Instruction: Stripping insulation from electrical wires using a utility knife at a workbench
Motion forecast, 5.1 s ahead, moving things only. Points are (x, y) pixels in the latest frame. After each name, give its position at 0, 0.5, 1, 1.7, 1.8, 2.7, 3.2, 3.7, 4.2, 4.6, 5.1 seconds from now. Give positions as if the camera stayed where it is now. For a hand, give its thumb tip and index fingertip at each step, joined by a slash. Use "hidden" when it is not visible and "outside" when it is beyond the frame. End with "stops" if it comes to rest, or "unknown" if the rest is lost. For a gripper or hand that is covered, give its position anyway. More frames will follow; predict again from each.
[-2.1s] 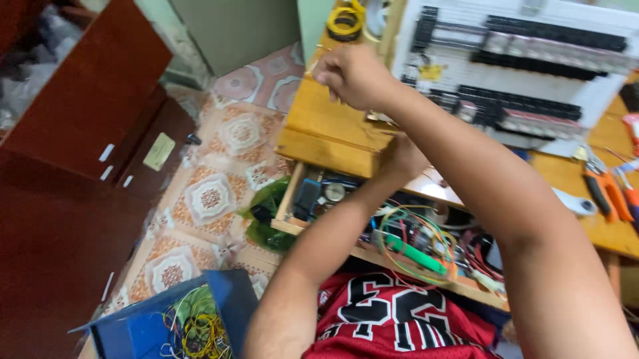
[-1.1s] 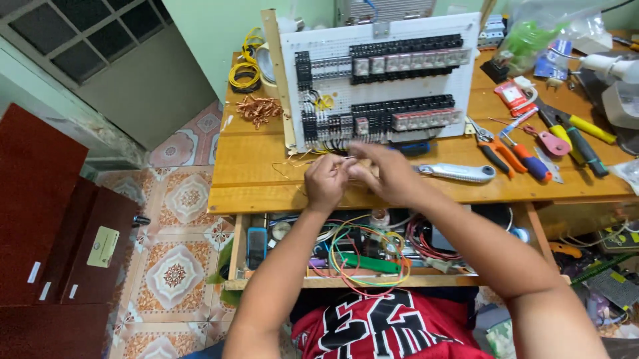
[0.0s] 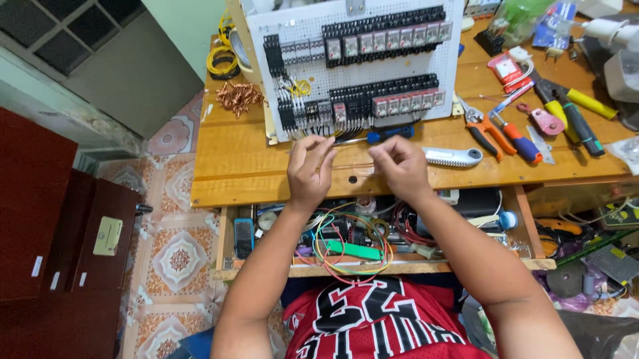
thin bare copper wire: (349, 146) (342, 176) (355, 172) (347, 166) (346, 166) (350, 143) (336, 166) (362, 167) (364, 168) (348, 158) (353, 168)
left hand: (333, 148)/(334, 138) (342, 158)/(344, 158) (347, 182)/(352, 178) (328, 157)/(326, 138) (329, 155)/(325, 138) (326, 160)/(333, 149) (333, 154)/(333, 135) (347, 176)/(352, 166) (348, 179)/(356, 163) (335, 165)/(336, 144) (344, 167)/(354, 160)
right hand: (371, 147)/(375, 154) (340, 185)/(348, 186) (354, 169)/(347, 165) (337, 183)/(329, 170) (339, 190)/(331, 177) (380, 135)/(382, 134) (341, 198)/(339, 196) (366, 158)/(369, 154) (368, 158)/(367, 155) (356, 163)/(354, 160) (360, 176)/(356, 175)

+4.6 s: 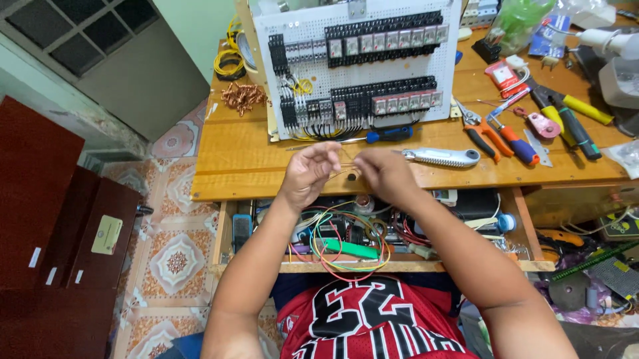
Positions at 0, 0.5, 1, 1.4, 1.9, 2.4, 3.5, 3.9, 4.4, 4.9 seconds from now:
thin bare copper wire: (347, 158) (352, 166) (354, 169) (352, 168) (351, 161) (348, 158) (344, 167) (346, 169) (349, 173) (349, 179)
left hand: (335, 164)/(337, 144) (344, 165)/(354, 158) (349, 176)/(357, 174) (347, 175)/(353, 170) (343, 158)/(346, 154) (340, 155)/(340, 158) (339, 163)/(340, 167) (340, 169)/(343, 168) (346, 175)/(348, 170) (347, 177)/(350, 178)
right hand: (356, 163)/(354, 160) (359, 173)/(355, 173) (357, 165)/(352, 161) (353, 170)/(355, 168) (359, 161)/(356, 159) (360, 156)/(357, 157) (352, 171)/(349, 163) (351, 171)/(349, 165) (353, 170)/(354, 171) (353, 174)/(351, 176)

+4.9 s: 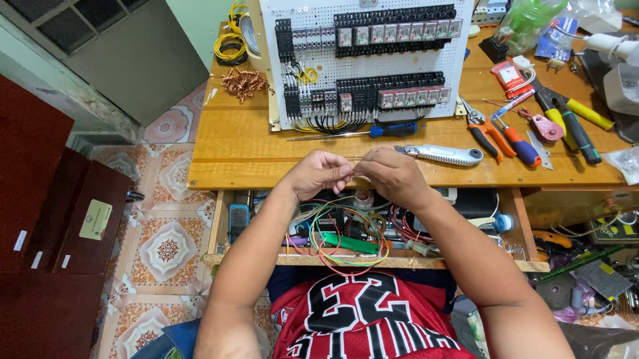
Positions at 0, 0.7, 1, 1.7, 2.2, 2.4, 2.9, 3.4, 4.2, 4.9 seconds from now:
thin bare copper wire: (353, 173) (355, 172) (358, 166) (346, 149) (354, 156) (337, 155) (337, 150) (342, 152) (334, 148) (342, 155)
left hand: (350, 171)/(353, 171) (355, 173)/(357, 177) (354, 169)/(357, 171) (343, 146)/(342, 144) (353, 158)/(354, 160) (334, 141)/(335, 142) (330, 137)/(331, 140) (340, 147)/(340, 149) (328, 139)/(326, 129) (334, 150)/(333, 144)
right hand: (359, 167)/(357, 169) (362, 170)/(359, 169) (369, 163)/(363, 163) (352, 162)/(350, 158) (360, 156)/(357, 154) (353, 168)/(350, 165) (351, 175)/(347, 170) (356, 168)/(352, 163) (349, 166)/(351, 164) (360, 157)/(361, 158)

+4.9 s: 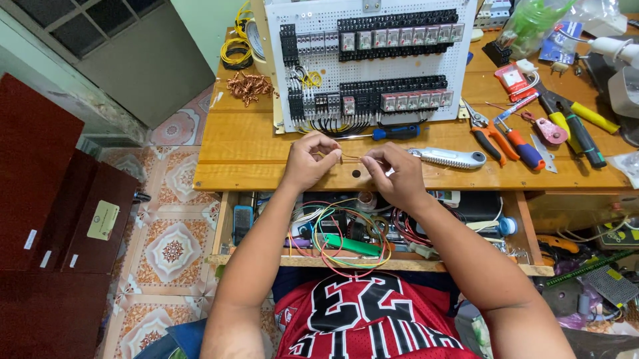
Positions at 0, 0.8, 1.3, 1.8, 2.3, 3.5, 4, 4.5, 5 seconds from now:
thin bare copper wire: (345, 157) (361, 161) (362, 159) (351, 161) (343, 156) (356, 151) (376, 175) (366, 152) (357, 134)
left hand: (338, 152)/(336, 145) (354, 169)/(356, 159) (353, 167)/(356, 163) (345, 159)/(348, 157) (338, 145)/(342, 141) (350, 163)/(358, 134) (368, 178)/(374, 138) (358, 160)/(362, 153) (338, 129)/(343, 121)
right hand: (364, 158)/(365, 159) (373, 149)/(370, 145) (372, 150)/(371, 150) (363, 165)/(358, 160) (355, 180)/(350, 177) (370, 144)/(373, 141) (390, 122)/(394, 119) (397, 132)/(396, 136) (390, 168)/(388, 167)

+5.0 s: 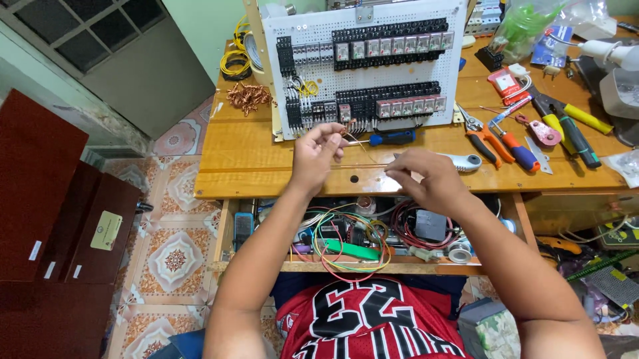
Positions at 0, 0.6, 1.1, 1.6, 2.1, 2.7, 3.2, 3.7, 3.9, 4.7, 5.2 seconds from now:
thin bare copper wire: (355, 141) (363, 142) (380, 164) (393, 193) (363, 160) (353, 151) (375, 170) (360, 163) stops
left hand: (338, 136)/(342, 128) (349, 146)/(355, 136) (365, 175)/(378, 158) (381, 199)/(391, 161) (348, 155)/(356, 144) (340, 149)/(346, 138) (367, 182)/(374, 174) (349, 167)/(355, 157) (352, 170)/(354, 158) (346, 154)/(353, 155) (348, 153)/(353, 150)
right hand: (389, 173)/(387, 172) (392, 183)/(389, 182) (399, 160)/(400, 158) (408, 146)/(408, 141) (387, 167)/(386, 164) (383, 166)/(381, 164) (380, 158)/(379, 156) (380, 158)/(382, 156) (380, 156)/(383, 155) (368, 171)/(368, 166) (371, 156)/(373, 152)

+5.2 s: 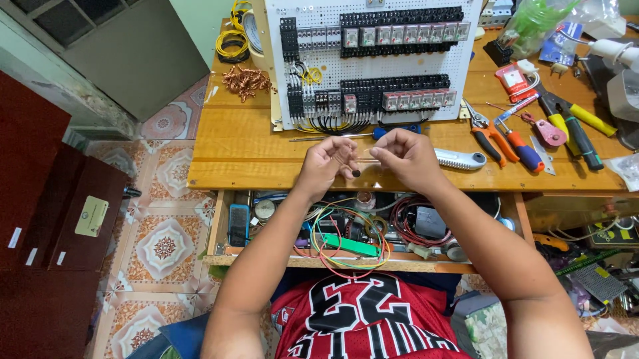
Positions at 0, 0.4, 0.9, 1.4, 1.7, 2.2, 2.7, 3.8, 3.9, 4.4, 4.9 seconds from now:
thin bare copper wire: (357, 157) (350, 153) (353, 156) (353, 154) (358, 156) (360, 157) (362, 153) (368, 162) (368, 162) (368, 162) (373, 164)
left hand: (349, 147)/(354, 144) (354, 154)/(347, 146) (354, 153)/(360, 147) (359, 158)/(353, 148) (359, 156)/(356, 150) (362, 162)/(363, 148) (361, 156)/(360, 149) (367, 164)/(366, 159) (367, 164)/(367, 159) (362, 158)/(367, 167) (373, 172)/(369, 159)
right hand: (373, 151)/(375, 146) (371, 154)/(375, 149) (369, 155)/(370, 150) (366, 159)/(368, 155) (367, 157)/(369, 154) (365, 157)/(367, 154) (364, 157)/(365, 150) (371, 165)/(375, 160) (372, 164)/(376, 161) (371, 162)/(375, 160) (374, 158)/(378, 165)

